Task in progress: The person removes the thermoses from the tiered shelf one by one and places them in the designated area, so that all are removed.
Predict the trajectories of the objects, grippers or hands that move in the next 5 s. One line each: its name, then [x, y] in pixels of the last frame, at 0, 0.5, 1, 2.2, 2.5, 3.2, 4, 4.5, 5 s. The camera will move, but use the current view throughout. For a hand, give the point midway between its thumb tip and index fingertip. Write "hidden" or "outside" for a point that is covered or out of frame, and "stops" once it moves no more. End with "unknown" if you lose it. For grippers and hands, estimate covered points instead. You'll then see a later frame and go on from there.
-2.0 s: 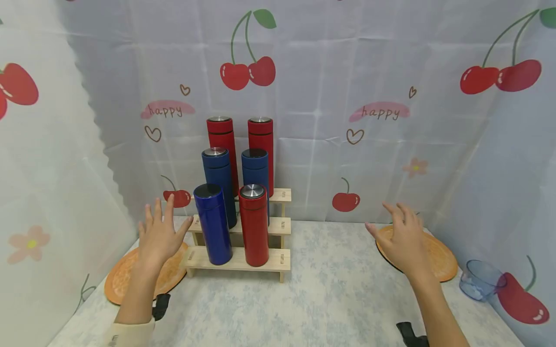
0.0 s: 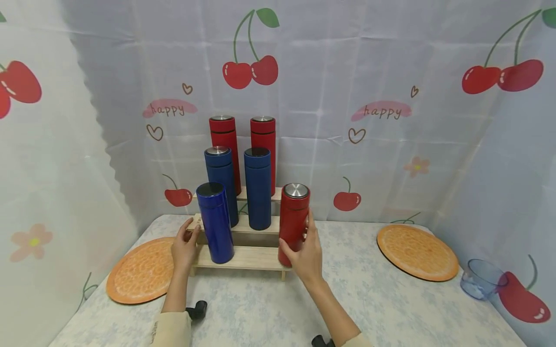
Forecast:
glossy red thermos: [293, 225] [320, 208] [312, 215] stops
glossy royal blue thermos: [216, 224] [216, 224] [216, 224] [216, 224] [216, 224] [216, 223] [253, 221] [333, 194] [343, 207]
right hand: [297, 225] [324, 209] [317, 214] [295, 221] [250, 219] [221, 221] [260, 219] [338, 198] [347, 207]

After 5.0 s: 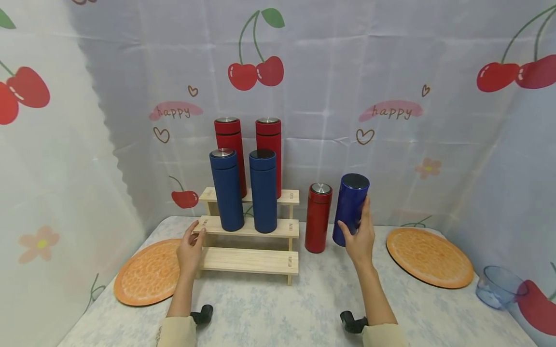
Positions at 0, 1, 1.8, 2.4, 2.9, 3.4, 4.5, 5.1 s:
glossy royal blue thermos: [350, 210] [345, 221] stops
navy thermos with black top: [264, 191] [264, 191] [264, 191] [264, 191] [259, 192] [264, 196] [375, 191] [384, 210]
right hand: [355, 211] [350, 220] [351, 211] [293, 189] [271, 193] [273, 200] [376, 200] [388, 214]

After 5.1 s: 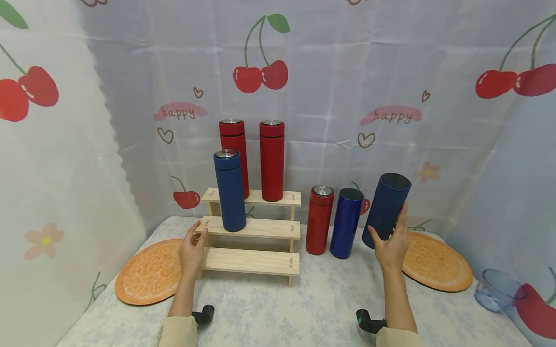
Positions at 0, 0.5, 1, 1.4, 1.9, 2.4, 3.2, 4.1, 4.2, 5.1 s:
navy thermos with black top: [386, 211] [377, 223] [377, 222] [376, 221] [375, 216] stops
right hand: [389, 217] [382, 228] [381, 229] [380, 229] [384, 227] [374, 214] [281, 222] [246, 184] [242, 187] [236, 194]

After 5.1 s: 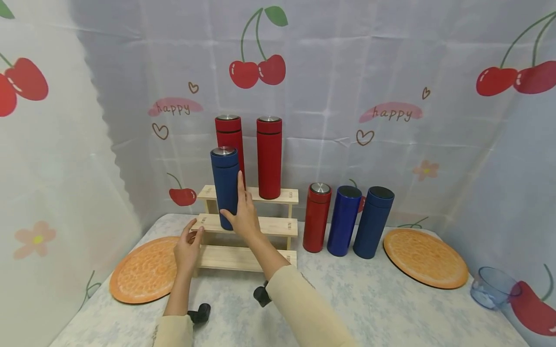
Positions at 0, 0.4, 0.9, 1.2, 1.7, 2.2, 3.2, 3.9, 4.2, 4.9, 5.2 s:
navy thermos with silver top: [227, 189] [238, 197] [293, 209] [350, 216] [391, 241] stops
right hand: [232, 192] [244, 202] [299, 217] [354, 228] [398, 248] [394, 253] [372, 222] [299, 165] [285, 152] [274, 161] [280, 170]

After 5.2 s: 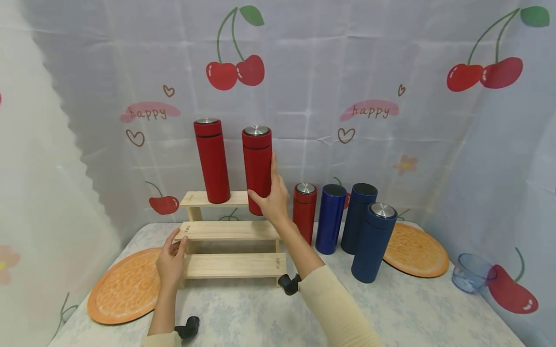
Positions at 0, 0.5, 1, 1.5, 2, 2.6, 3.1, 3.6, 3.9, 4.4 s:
matte red thermos: [258, 171] [297, 196] [337, 230] [340, 239] [341, 242] stops
right hand: [264, 173] [302, 202] [341, 233] [343, 241] [342, 243] [345, 241] [330, 224] [269, 203] [245, 193] [230, 163]

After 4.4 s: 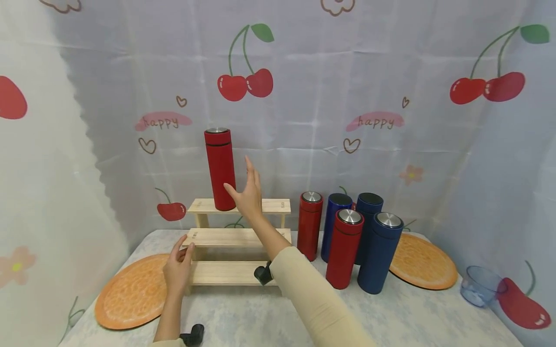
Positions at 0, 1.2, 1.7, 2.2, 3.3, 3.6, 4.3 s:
matte red thermos: [221, 169] [222, 171] [236, 182] [288, 208] [311, 240] [311, 245] [312, 246]
right hand: [239, 170] [228, 176] [243, 191] [293, 217] [316, 248] [317, 252] [317, 255]

